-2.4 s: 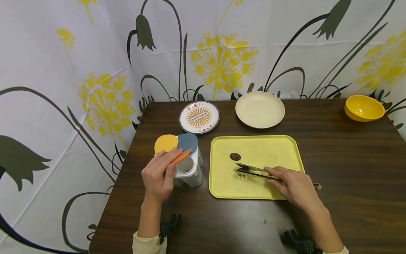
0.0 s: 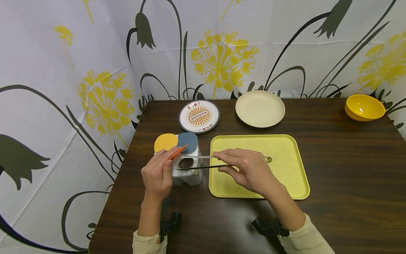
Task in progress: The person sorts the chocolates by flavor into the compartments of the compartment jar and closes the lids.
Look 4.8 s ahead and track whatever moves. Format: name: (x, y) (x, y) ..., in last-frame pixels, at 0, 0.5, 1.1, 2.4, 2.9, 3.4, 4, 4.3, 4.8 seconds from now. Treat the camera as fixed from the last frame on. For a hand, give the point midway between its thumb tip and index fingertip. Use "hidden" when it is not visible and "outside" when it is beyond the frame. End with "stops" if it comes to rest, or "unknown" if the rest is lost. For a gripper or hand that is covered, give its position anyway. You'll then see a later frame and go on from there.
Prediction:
metal tongs: (219, 162) (220, 162) (229, 162) (257, 162) (259, 162) (259, 160) (256, 157) (242, 161) (224, 163)
round dark chocolate: (235, 156) (235, 156) (235, 156) (235, 156) (235, 155) (233, 152) (221, 149) (205, 156) (188, 162)
right hand: (208, 162) (208, 163) (218, 164) (245, 162) (247, 161) (247, 159) (241, 158) (227, 162) (212, 164)

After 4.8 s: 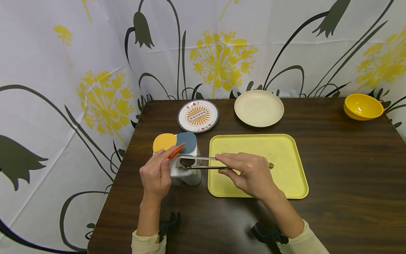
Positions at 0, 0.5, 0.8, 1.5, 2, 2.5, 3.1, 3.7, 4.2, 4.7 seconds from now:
metal tongs: (223, 163) (219, 164) (218, 163) (225, 165) (251, 157) (293, 156) (343, 174) stops
right hand: (210, 164) (207, 164) (206, 164) (212, 165) (240, 158) (282, 155) (331, 167) (333, 168) (333, 168) (328, 159)

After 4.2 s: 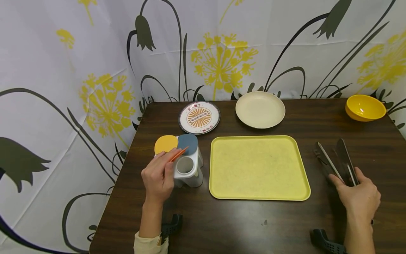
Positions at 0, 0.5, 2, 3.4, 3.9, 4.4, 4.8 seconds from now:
orange jar lid: (178, 155) (179, 155) (182, 162) stops
left hand: (169, 155) (169, 155) (175, 163) (171, 163) stops
right hand: (336, 170) (331, 160) (188, 170) (181, 171) stops

